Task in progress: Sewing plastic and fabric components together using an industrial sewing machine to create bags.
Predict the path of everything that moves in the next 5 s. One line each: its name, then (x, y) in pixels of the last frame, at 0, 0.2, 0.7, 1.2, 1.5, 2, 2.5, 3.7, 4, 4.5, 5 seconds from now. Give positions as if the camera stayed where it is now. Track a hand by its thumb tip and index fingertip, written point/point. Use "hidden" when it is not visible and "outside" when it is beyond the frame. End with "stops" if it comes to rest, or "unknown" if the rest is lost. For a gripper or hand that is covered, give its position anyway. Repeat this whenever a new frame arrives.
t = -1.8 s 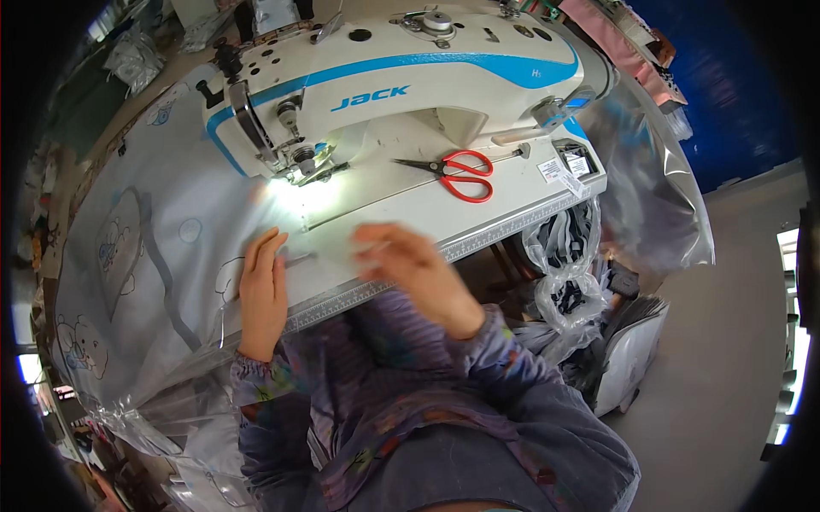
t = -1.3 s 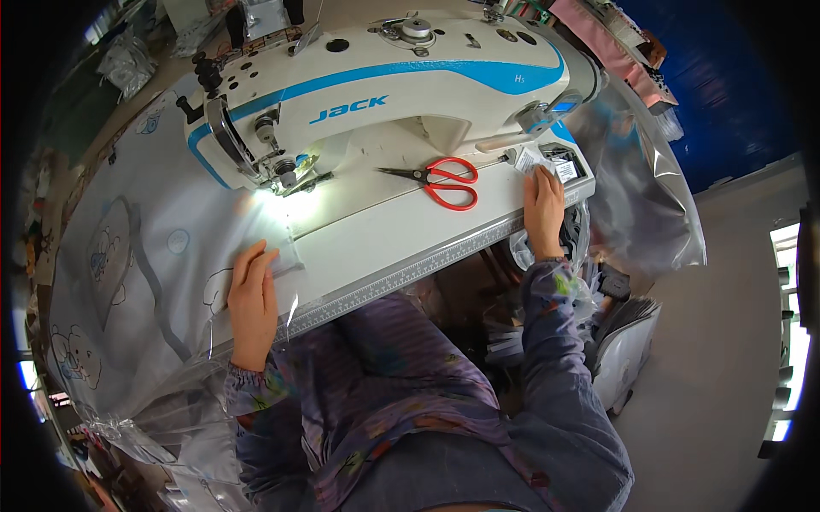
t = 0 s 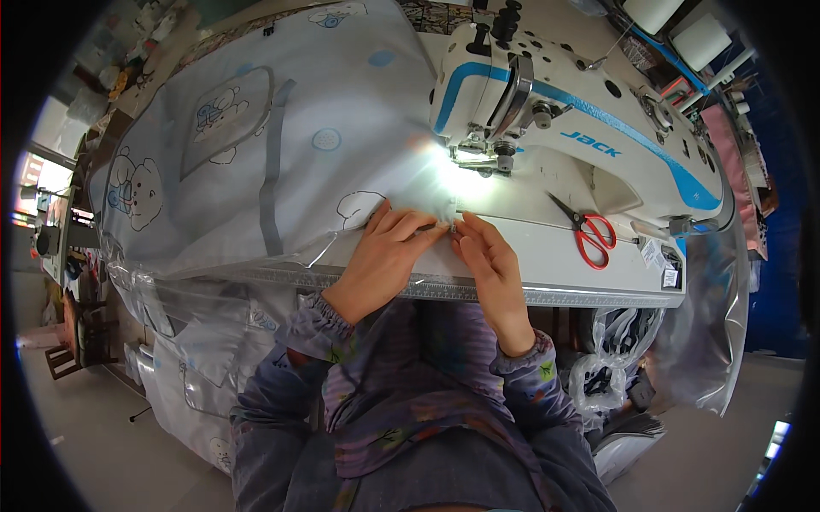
cartoon-print fabric cover with clear plastic panel: (269, 173) (269, 166) (275, 154) (264, 163) (275, 169) (267, 186) (270, 192) (265, 202) (264, 207) (263, 192) (256, 195)
small white label: (455, 224) (455, 213) (456, 170) hidden hidden hidden hidden hidden hidden hidden hidden
left hand: (411, 248)/(443, 225) (418, 235)/(447, 213) (428, 201)/(450, 182) (433, 191)/(444, 185) (430, 196)/(441, 176) (425, 253)/(431, 221) (397, 251)/(404, 214) (228, 296)/(214, 276) (167, 381)/(172, 380) (168, 372)/(167, 359) (164, 351)/(154, 333)
right hand: (467, 240)/(463, 216) (466, 227)/(466, 202) (468, 191)/(465, 171) (381, 352)/(376, 339) (319, 355)/(319, 350) (379, 358)/(387, 333) (399, 368)/(403, 363) (411, 393)/(407, 395) (404, 404)/(403, 402) (402, 380)/(406, 382) (413, 358)/(419, 358)

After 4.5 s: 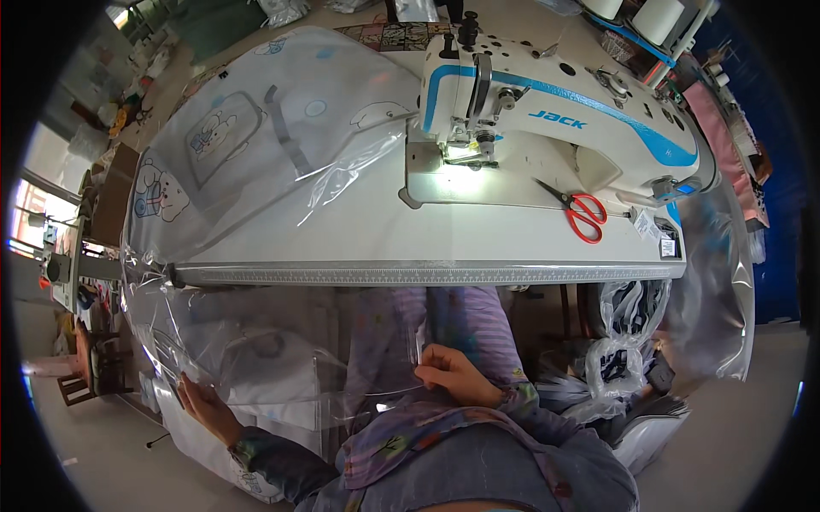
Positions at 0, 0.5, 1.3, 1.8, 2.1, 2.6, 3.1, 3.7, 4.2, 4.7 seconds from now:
cartoon-print fabric cover with clear plastic panel: (275, 205) (270, 205) (264, 204) (261, 204) (255, 211) (275, 199) (258, 209) stops
left hand: (186, 382)/(185, 370) (183, 359)/(172, 343) (163, 282)/(152, 275) (229, 336)/(225, 325) (223, 297)/(230, 286) (238, 291)/(249, 284) (230, 290)/(228, 281) (173, 405)/(159, 390) (154, 349)/(164, 345) (254, 356)/(271, 359)
right hand: (418, 372)/(422, 375) (426, 349)/(432, 349) (405, 367)/(405, 365) (408, 370)/(410, 370) (410, 389)/(414, 387) (417, 375)/(416, 369) (410, 375)/(410, 364) (417, 382)/(423, 382) (413, 371)/(421, 372) (409, 328)/(403, 333)

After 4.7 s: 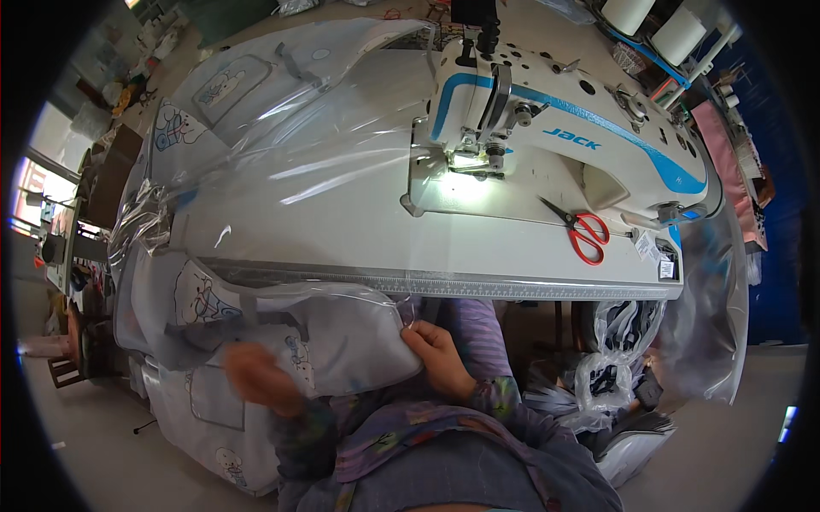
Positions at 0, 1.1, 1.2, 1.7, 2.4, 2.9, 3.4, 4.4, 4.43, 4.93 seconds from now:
cartoon-print fabric cover with clear plastic panel: (263, 205) (276, 197) (276, 198) (280, 188) (287, 189) (288, 183) (291, 181) (278, 190) (276, 193) (281, 183)
red-handled scissors: (580, 230) (580, 230) (580, 230) (580, 230) (580, 230) (580, 230) (580, 230) (580, 230) (580, 230) (556, 260)
left hand: (250, 357)/(266, 359) (428, 273)/(444, 245) (429, 266)/(447, 241) (438, 229)/(452, 206) (445, 203)/(446, 185) (447, 181)/(441, 165) (450, 186)/(444, 158) (428, 178)/(442, 165) (422, 176)/(436, 164) (427, 163)/(434, 152)
right hand: (406, 335)/(399, 339) (390, 352)/(376, 345) (397, 345)/(384, 337) (420, 301)/(414, 277) (467, 204)/(466, 183) (490, 185)/(492, 175) (509, 168)/(511, 169) (687, 238)/(680, 241) (677, 241)/(671, 243) (554, 271)/(551, 246)

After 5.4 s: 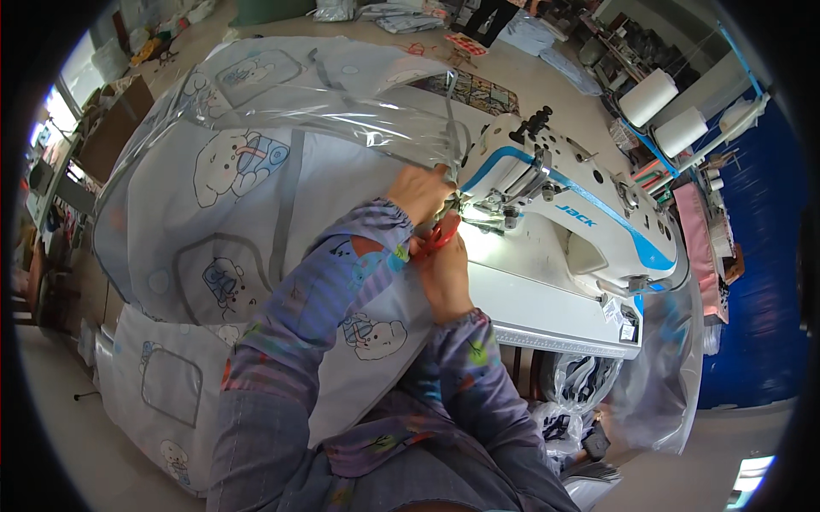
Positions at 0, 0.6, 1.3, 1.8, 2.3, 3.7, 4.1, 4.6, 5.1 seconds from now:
cartoon-print fabric cover with clear plastic panel: (288, 173) (293, 170) (313, 182) (257, 169) (320, 29) hidden hidden hidden hidden
red-handled scissors: (443, 228) (438, 220) (513, 311) (580, 298) stops
grey fabric panel with clear pocket: (160, 394) (160, 394) (160, 394) (160, 394) (160, 394) (81, 342) (192, 208) (302, 201) (391, 238)
left hand: (439, 207)/(444, 194) (440, 204)/(438, 196) (264, 200)/(251, 166) (76, 197)/(65, 193) outside (109, 366)/(115, 344) (300, 60)/(329, 51) (420, 192)/(425, 169) (356, 201)/(370, 188)
right hand: (454, 213)/(430, 221) (453, 201)/(428, 212) (508, 306)/(512, 288) (365, 337)/(345, 289) (310, 210)/(328, 200) (316, 243)/(311, 231) (297, 361)/(278, 331) (387, 362)/(389, 356) (633, 418)/(628, 418)

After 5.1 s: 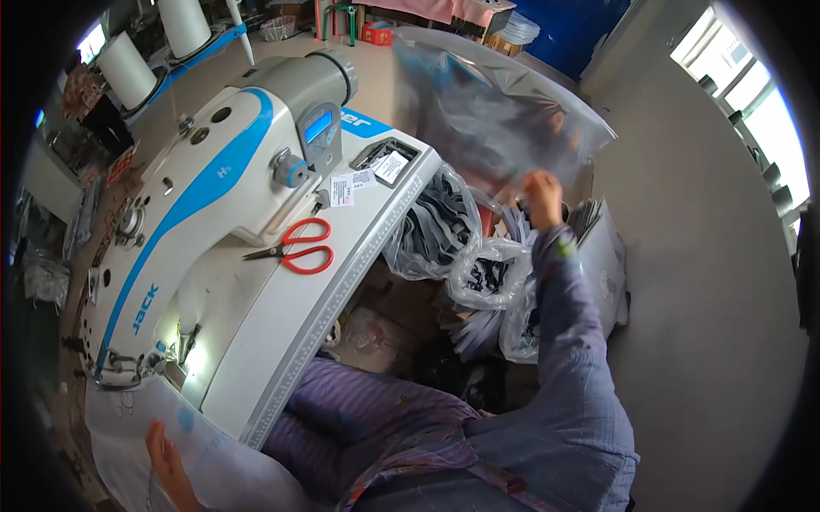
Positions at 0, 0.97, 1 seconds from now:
left hand: (167, 440)/(160, 421) (190, 472)/(183, 460) (193, 471)/(185, 458)
right hand: (536, 177)/(532, 183) (573, 133)/(570, 129) (578, 130)/(575, 127)

